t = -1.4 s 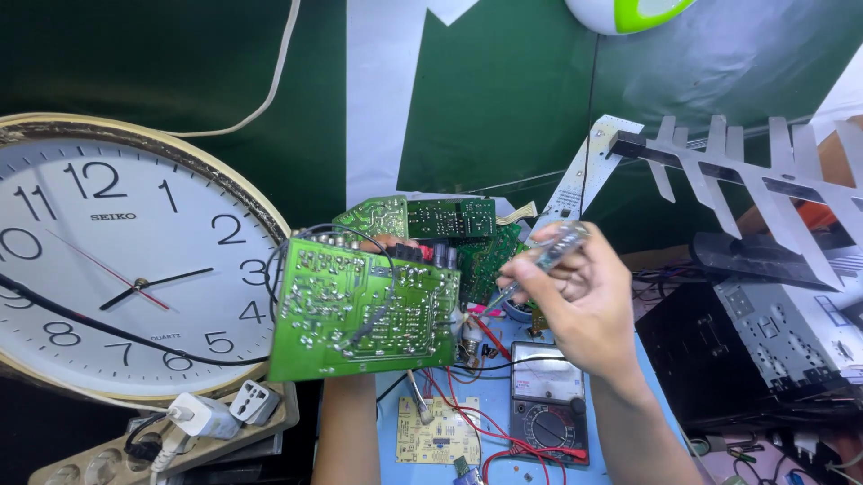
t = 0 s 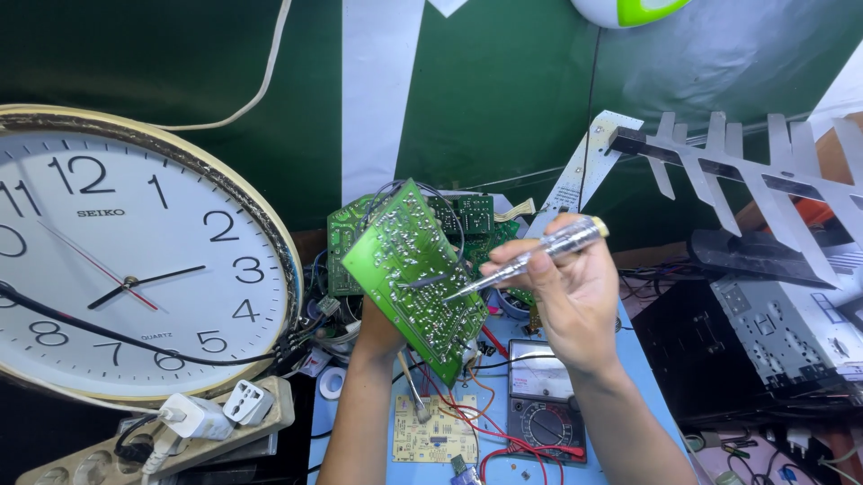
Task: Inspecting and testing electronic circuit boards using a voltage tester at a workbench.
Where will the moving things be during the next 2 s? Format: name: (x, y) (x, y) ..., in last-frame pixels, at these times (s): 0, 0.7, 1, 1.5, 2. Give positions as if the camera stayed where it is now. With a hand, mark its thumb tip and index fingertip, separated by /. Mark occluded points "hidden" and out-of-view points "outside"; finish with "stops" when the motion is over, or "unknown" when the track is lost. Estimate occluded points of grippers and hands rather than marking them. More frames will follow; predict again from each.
large green circuit board: (417, 279) (455, 283) (456, 282) (464, 282) (511, 273)
clear voltage tester screwdriver: (537, 253) (554, 287) (561, 287) (574, 283) (722, 343)
right hand: (537, 257)/(549, 233) (547, 293)/(581, 278) (553, 293)/(584, 282) (565, 287)/(603, 281) (768, 361)/(815, 329)

